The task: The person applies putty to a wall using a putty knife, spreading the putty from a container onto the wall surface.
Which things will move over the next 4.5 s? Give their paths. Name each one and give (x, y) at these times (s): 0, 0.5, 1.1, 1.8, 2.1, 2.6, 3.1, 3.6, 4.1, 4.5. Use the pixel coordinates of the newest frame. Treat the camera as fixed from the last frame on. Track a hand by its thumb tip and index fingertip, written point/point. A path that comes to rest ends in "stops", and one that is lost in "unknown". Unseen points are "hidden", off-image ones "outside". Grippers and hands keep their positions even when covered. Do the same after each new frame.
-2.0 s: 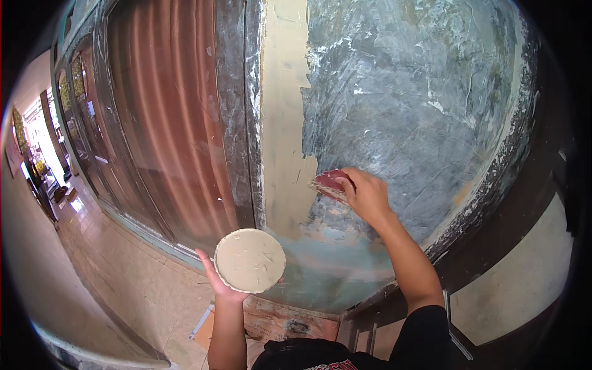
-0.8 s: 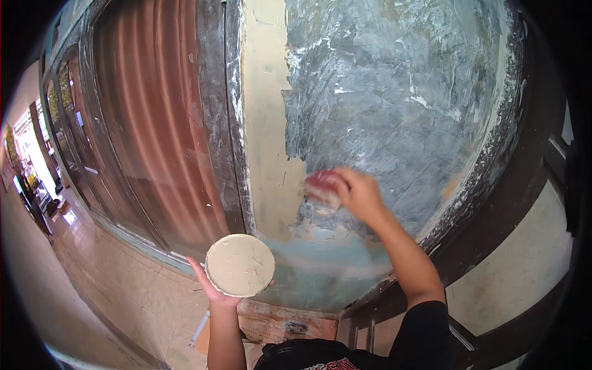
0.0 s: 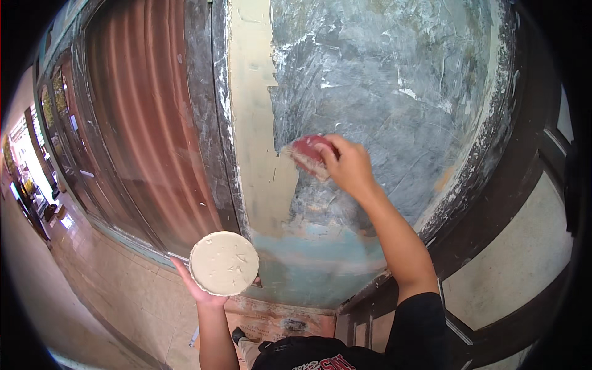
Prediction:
red putty scraper: (310, 155) (308, 153) (327, 136) (307, 221) (308, 222) (300, 222) (310, 147) (306, 143) (310, 128) (314, 127)
round container of putty: (224, 264) (224, 263) (228, 249) (245, 230) (247, 230) (254, 230) (251, 215) (215, 208) (203, 212) (200, 216)
left hand: (174, 260)/(211, 237) (174, 260)/(210, 238) (173, 244)/(220, 222) (187, 221)/(231, 202) (189, 217)/(236, 201) (195, 217)/(243, 200) (190, 206)/(243, 184) (160, 204)/(203, 179) (151, 206)/(193, 187) (147, 212)/(192, 188)
right hand: (319, 150)/(322, 148) (317, 152)/(318, 148) (342, 133)/(340, 127) (335, 240)/(317, 235) (335, 240)/(317, 236) (330, 234)/(317, 228) (327, 145)/(326, 136) (313, 130)/(316, 127) (318, 120)/(319, 115) (324, 118)/(325, 113)

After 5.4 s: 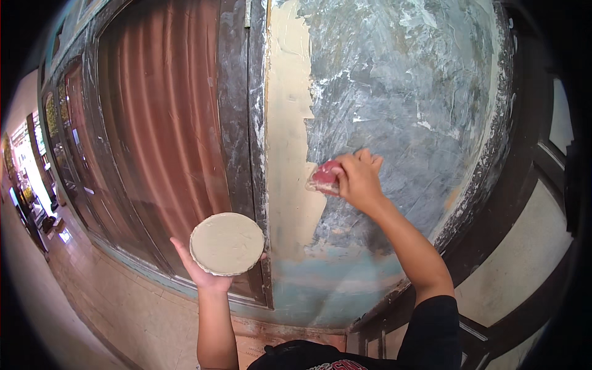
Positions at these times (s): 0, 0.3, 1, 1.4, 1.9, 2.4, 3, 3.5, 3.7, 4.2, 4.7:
red putty scraper: (327, 178) (332, 161) (336, 146) (329, 164) (344, 142) (304, 219) (306, 242) (293, 250) (299, 233) (332, 137) (328, 134)
round container of putty: (227, 244) (227, 244) (228, 247) (231, 249) (231, 251) (240, 247) (250, 246) (250, 249) (258, 251) (270, 248) (260, 241)
left hand: (171, 242)/(213, 219) (172, 240)/(216, 219) (174, 242)/(218, 224) (175, 244)/(217, 225) (174, 247)/(216, 225) (180, 237)/(230, 217) (196, 229)/(245, 217) (194, 233)/(244, 220) (197, 234)/(254, 220) (210, 231)/(265, 216) (201, 228)/(251, 212)
right hand: (338, 165)/(337, 160) (342, 154)/(343, 149) (344, 144)/(346, 138) (340, 157)/(341, 153) (354, 136)/(358, 132) (332, 232)/(313, 224) (328, 268)/(311, 259) (325, 262)/(306, 255) (333, 228)/(320, 221) (334, 127)/(341, 114) (329, 129)/(335, 115)

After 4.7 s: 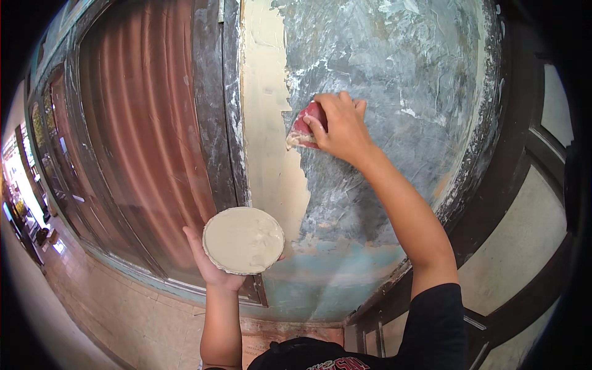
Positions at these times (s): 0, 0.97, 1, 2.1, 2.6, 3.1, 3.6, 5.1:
red putty scraper: (307, 127) (302, 134) (300, 141) (316, 208) (332, 220) (338, 221) (335, 203) (308, 113)
round container of putty: (243, 240) (235, 241) (234, 241) (241, 239) (256, 240) (266, 236) (261, 226) (247, 224)
left hand: (183, 230)/(232, 211) (177, 232)/(221, 212) (177, 232)/(221, 212) (174, 231)/(232, 203) (189, 226)/(245, 206) (196, 223)/(250, 202) (193, 216)/(246, 194) (186, 219)/(238, 196)
right hand: (308, 121)/(314, 106) (309, 120)/(315, 107) (306, 129)/(311, 114) (329, 237)/(318, 228) (344, 256)/(336, 241) (355, 245)/(344, 235) (358, 224)/(346, 213) (311, 109)/(319, 92)

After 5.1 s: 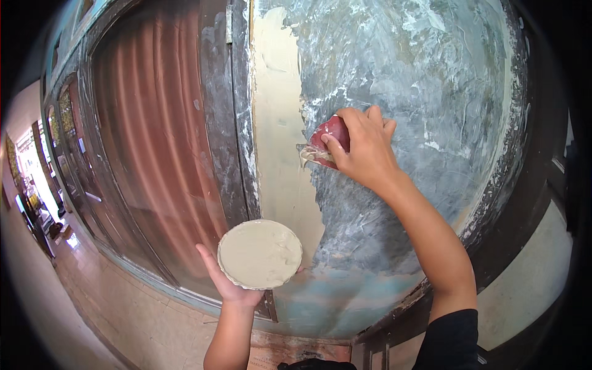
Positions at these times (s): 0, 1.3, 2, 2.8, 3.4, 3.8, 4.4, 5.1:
red putty scraper: (327, 143) (334, 130) (325, 138) (330, 130) (323, 158) (324, 169) (337, 134) (328, 174)
round container of putty: (259, 254) (249, 259) (245, 259) (247, 258) (242, 268) (235, 274) stops
left hand: (198, 247)/(251, 226) (188, 256)/(233, 234) (184, 258)/(234, 230) (187, 255)/(233, 233) (185, 261)/(231, 240) (176, 266)/(224, 246) stops
right hand: (329, 140)/(338, 121) (329, 126)/(344, 111) (323, 133)/(339, 117) (324, 130)/(340, 115) (321, 149)/(336, 134) (322, 159)/(337, 142) (326, 131)/(344, 117) (328, 167)/(341, 149)

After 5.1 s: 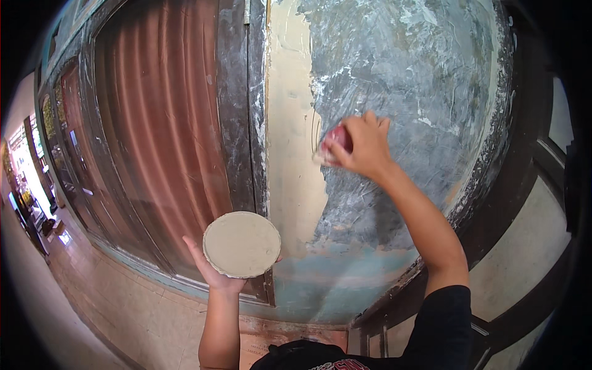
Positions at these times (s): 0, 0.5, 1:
red putty scraper: (333, 146) (335, 149) (343, 121)
right hand: (332, 139)/(344, 124) (334, 140)/(346, 126) (334, 120)/(349, 106)

